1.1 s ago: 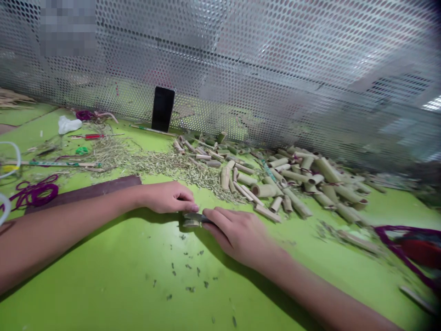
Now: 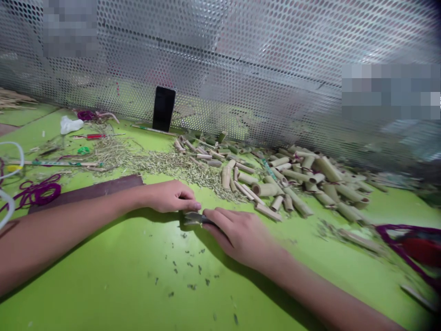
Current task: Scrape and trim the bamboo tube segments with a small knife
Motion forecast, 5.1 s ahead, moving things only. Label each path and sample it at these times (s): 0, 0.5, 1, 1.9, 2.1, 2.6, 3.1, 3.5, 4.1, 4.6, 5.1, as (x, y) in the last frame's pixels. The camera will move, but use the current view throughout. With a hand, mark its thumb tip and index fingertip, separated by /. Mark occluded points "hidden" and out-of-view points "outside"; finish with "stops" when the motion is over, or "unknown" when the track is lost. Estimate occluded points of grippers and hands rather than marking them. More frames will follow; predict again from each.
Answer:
small dark-handled knife: (203, 219) (203, 218) (205, 222) (204, 218) (204, 220) (204, 221) (204, 219) (203, 236) (204, 218) (205, 236) (206, 220)
right hand: (204, 222)/(204, 222) (204, 222)/(205, 223) (205, 224)/(208, 228) (206, 222)/(205, 223) (206, 224)/(208, 227) (209, 224)/(208, 224) (205, 223)/(206, 225) (207, 233)/(211, 240) (205, 222)/(207, 225) (208, 233)/(211, 239) (206, 223)/(207, 226)

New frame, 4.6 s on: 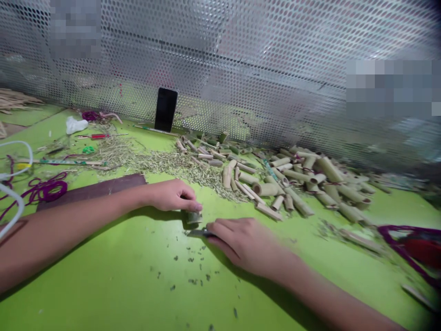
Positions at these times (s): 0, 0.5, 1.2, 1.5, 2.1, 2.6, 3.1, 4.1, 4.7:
small dark-handled knife: (206, 234) (208, 218) (207, 219) (207, 216) (209, 221) (207, 216) stops
right hand: (209, 230)/(212, 237) (208, 221)/(208, 224) (207, 222)/(209, 226) (206, 219)/(208, 222) (207, 224)/(211, 231) (208, 218)/(210, 223) (208, 222)/(211, 227) (209, 220)/(212, 226) (210, 221)/(210, 224)

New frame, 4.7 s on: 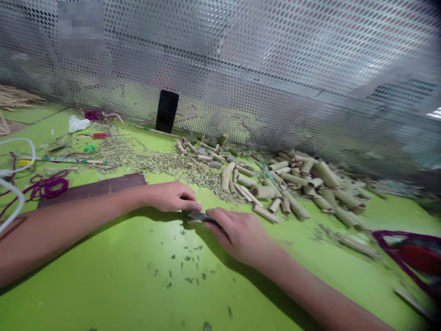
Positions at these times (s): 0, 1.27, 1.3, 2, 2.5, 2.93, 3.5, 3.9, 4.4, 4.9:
small dark-handled knife: (207, 218) (207, 216) (208, 216) (207, 217) (208, 223) (206, 217) (210, 222) (211, 232) (207, 217) (212, 221)
right hand: (208, 221)/(208, 224) (207, 218)/(207, 223) (207, 219)/(208, 224) (206, 220)/(206, 223) (207, 227)/(209, 235) (207, 220)/(207, 223) (210, 224)/(210, 231) (212, 229)/(213, 237) (206, 219)/(206, 223) (213, 224)/(213, 232)

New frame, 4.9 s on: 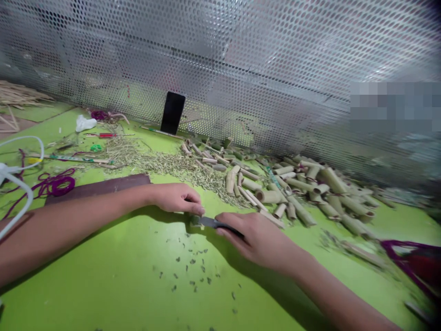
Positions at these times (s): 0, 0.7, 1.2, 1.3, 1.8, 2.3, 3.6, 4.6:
small dark-handled knife: (216, 224) (211, 237) (209, 219) (210, 219) (212, 227) (210, 221) stops
right hand: (217, 228)/(217, 236) (213, 235)/(215, 241) (211, 223)/(211, 226) (211, 223)/(211, 226) (213, 229)/(214, 236) (212, 224)/(211, 226) stops

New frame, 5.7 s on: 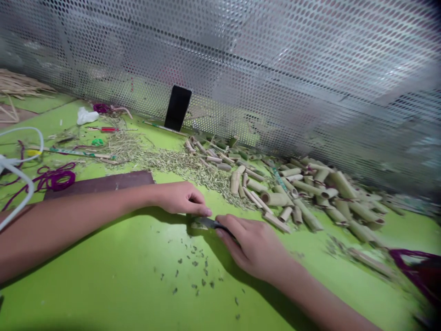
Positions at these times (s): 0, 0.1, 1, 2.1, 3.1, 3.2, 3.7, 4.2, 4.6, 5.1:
small dark-handled knife: (216, 224) (214, 223) (215, 223) (214, 222) (224, 227) (219, 225) (214, 222) (217, 239) (214, 223) (216, 227)
right hand: (219, 229)/(216, 230) (216, 228)/(214, 229) (220, 228)/(214, 228) (217, 228)/(212, 223) (228, 230)/(220, 225) (224, 227)/(217, 222) (218, 227)/(212, 224) (221, 238)/(217, 237) (218, 226)/(212, 222) (219, 230)/(214, 225)

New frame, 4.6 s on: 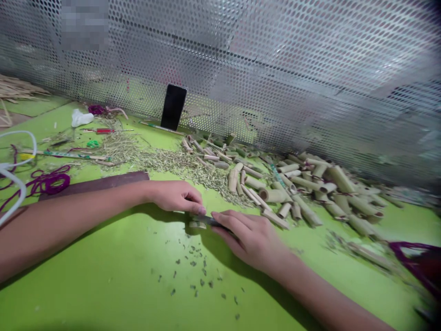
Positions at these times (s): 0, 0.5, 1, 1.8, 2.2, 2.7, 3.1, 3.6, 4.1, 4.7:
small dark-handled knife: (212, 222) (214, 226) (218, 231) (210, 234) (212, 222) (212, 221) (216, 236) (212, 222) stops
right hand: (216, 225)/(210, 220) (217, 229)/(212, 223) (220, 233)/(215, 228) (213, 233)/(210, 230) (215, 225)/(211, 219) (216, 226)/(212, 222) (219, 237)/(215, 234) (214, 225)/(211, 222) (215, 227)/(212, 226) (219, 225)/(214, 222)

